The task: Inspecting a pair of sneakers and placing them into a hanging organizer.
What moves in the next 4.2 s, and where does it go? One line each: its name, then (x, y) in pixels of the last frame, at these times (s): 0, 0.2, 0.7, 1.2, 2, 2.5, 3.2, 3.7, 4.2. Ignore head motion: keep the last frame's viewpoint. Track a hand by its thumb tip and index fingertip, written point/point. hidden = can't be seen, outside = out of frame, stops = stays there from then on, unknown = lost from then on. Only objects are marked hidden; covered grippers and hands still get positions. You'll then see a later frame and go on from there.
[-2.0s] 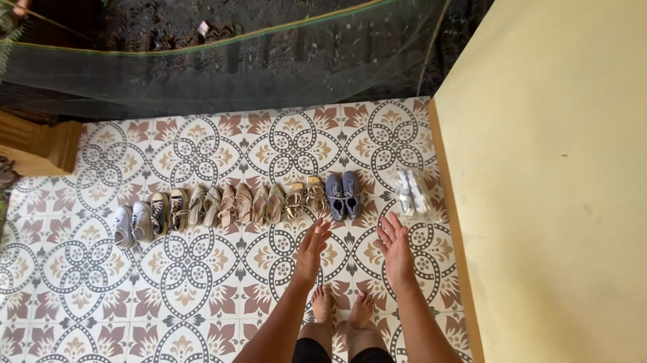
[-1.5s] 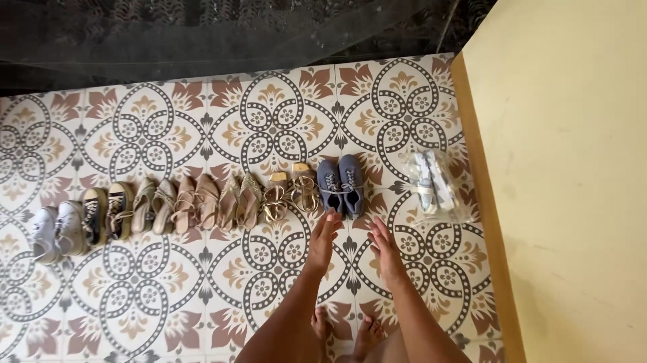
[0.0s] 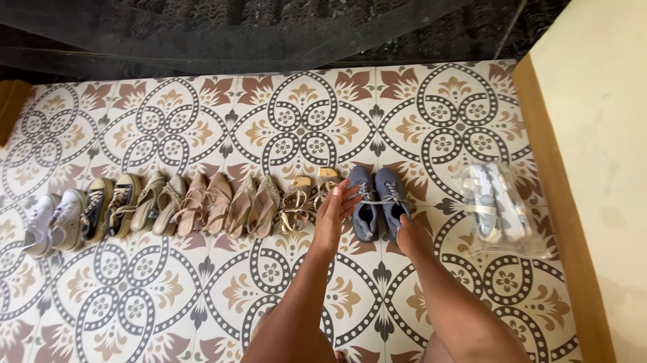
blue-grey sneaker with black sole: (392, 202) (400, 211) (415, 201) (425, 187) (446, 197) (471, 193) (510, 167) (478, 198) (480, 214)
left hand: (335, 187)/(347, 180) (341, 182)/(352, 175) (358, 165)/(368, 158) (373, 173)/(369, 168) (414, 201)/(416, 184) (396, 178)/(391, 181) (432, 231)/(437, 199) (400, 178)/(395, 155) (441, 212)/(414, 180)
right hand: (400, 228)/(404, 218) (416, 215)/(422, 207) (479, 215)/(486, 212) (475, 205)/(487, 177) (505, 204)/(501, 191) (537, 207)/(536, 194) (556, 209)/(535, 191) (531, 230)/(547, 206) (442, 238)/(460, 190)

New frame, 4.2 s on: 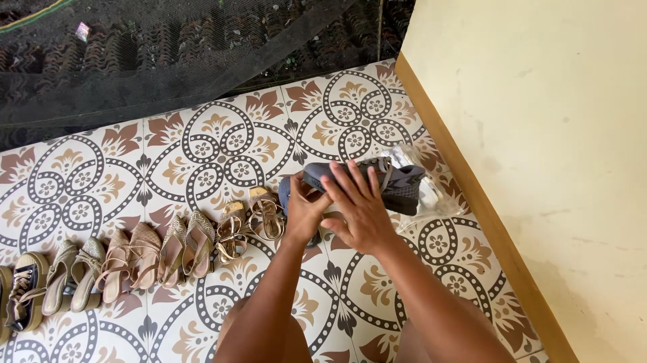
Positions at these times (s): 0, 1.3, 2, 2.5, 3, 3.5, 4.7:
blue-grey sneaker with black sole: (366, 186) (360, 178) (357, 175) (363, 182) (342, 172) (319, 178) (340, 172)
left hand: (335, 193)/(312, 173) (304, 185)/(310, 182) (320, 189)/(315, 175) (323, 192)/(321, 176) (288, 176)/(278, 159) (321, 176)/(257, 169) (284, 168)/(282, 175)
right hand: (335, 214)/(339, 169) (414, 179)/(408, 159) (376, 168)/(384, 155) (351, 188)/(350, 160) (386, 180)/(396, 156) (350, 193)/(371, 165) (395, 172)/(390, 153)

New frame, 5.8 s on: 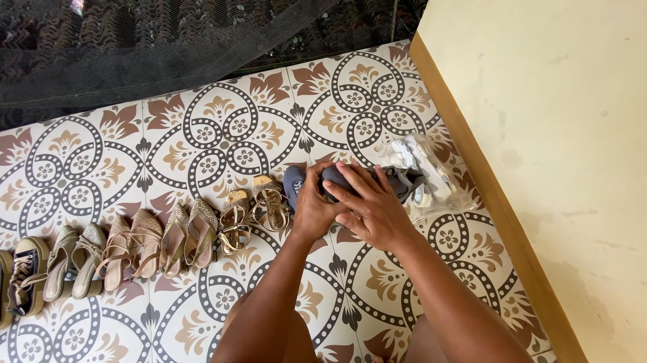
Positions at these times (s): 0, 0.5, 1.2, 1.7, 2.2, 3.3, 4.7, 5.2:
blue-grey sneaker with black sole: (366, 184) (361, 190) (359, 177) (345, 184) (350, 163) (344, 175) (336, 171) (336, 171)
left hand: (354, 196)/(328, 163) (364, 212)/(339, 167) (291, 169)/(319, 192) (287, 171)/(291, 164) (291, 165)/(290, 155) (283, 167)/(275, 157) (280, 190)/(268, 145) (280, 189)/(269, 144)
right hand: (334, 224)/(330, 179) (373, 181)/(369, 170) (426, 166)/(408, 148) (389, 188)/(388, 176) (398, 190)/(413, 149) (378, 185)/(410, 145) (381, 188)/(393, 155) (380, 189)/(394, 157)

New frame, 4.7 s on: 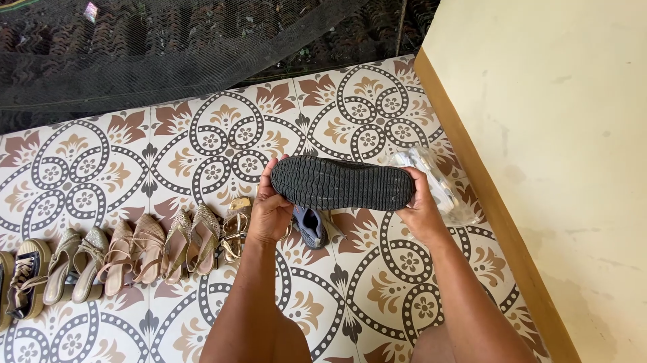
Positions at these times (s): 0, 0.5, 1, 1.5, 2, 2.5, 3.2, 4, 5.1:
blue-grey sneaker with black sole: (343, 184) (341, 182) (343, 181) (345, 177) (353, 177) (354, 187) (363, 191) (375, 201) (350, 208)
left hand: (287, 201)/(276, 157) (287, 200)/(277, 156) (287, 199)/(278, 156) (288, 199)/(281, 156) (291, 198)/(283, 155) (289, 200)/(281, 157) (299, 185)/(292, 167) (322, 205)/(304, 171) (294, 194)/(289, 185)
right hand: (387, 201)/(399, 169) (386, 202)/(400, 171) (386, 204)/(399, 171) (389, 204)/(401, 170) (392, 203)/(403, 170) (390, 205)/(402, 171) (413, 193)/(415, 161) (420, 183)/(412, 185) (366, 224)/(376, 217)

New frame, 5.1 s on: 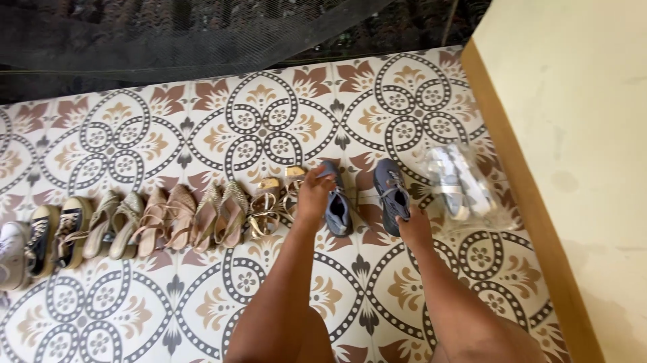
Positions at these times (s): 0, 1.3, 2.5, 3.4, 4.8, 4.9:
blue-grey sneaker with black sole: (392, 196) (386, 220) stops
blue-grey sneaker with black sole: (335, 200) (333, 197) (384, 188) (376, 177) (358, 175) (358, 175)
left hand: (329, 178)/(324, 168) (313, 179)/(312, 173) (314, 160)/(330, 171) (298, 162)/(304, 152) (286, 174)/(279, 161) (288, 174)/(281, 161)
right hand: (396, 217)/(408, 211) (344, 221)/(345, 204) (454, 161)/(434, 152) (429, 206)/(419, 176) (413, 193)/(417, 172) (411, 192)/(417, 172)

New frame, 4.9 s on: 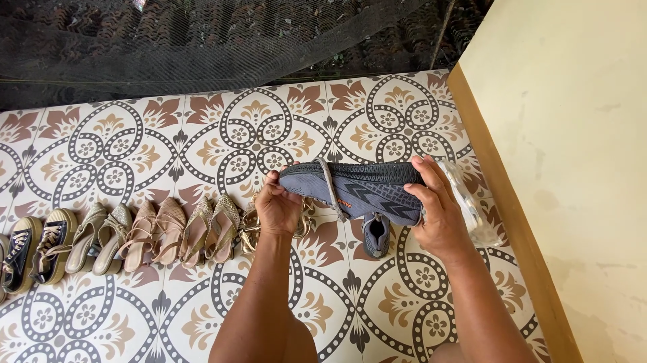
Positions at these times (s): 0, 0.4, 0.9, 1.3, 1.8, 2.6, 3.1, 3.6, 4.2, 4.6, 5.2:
blue-grey sneaker with black sole: (351, 190) (357, 181) (393, 193) (405, 203) (405, 205) (388, 208) (357, 182) (366, 191) (385, 198) (364, 189) (346, 218)
left hand: (281, 188)/(275, 176) (287, 181)/(281, 167) (377, 220)/(349, 175) (405, 246)/(390, 201) (405, 249)/(392, 209) (392, 239)/(365, 195) (297, 176)/(282, 160) (321, 174)/(293, 170) (314, 176)/(319, 181) (342, 189)/(334, 185) (336, 193)/(329, 187)
right hand: (401, 207)/(406, 188) (410, 209)/(413, 180) (405, 205)/(410, 180) (412, 205)/(422, 180) (412, 207)/(422, 182) (383, 231)/(393, 208) (415, 216)/(424, 181) (425, 216)/(427, 193) (439, 205)/(441, 184) (395, 211)/(402, 188) (347, 241)/(357, 235)

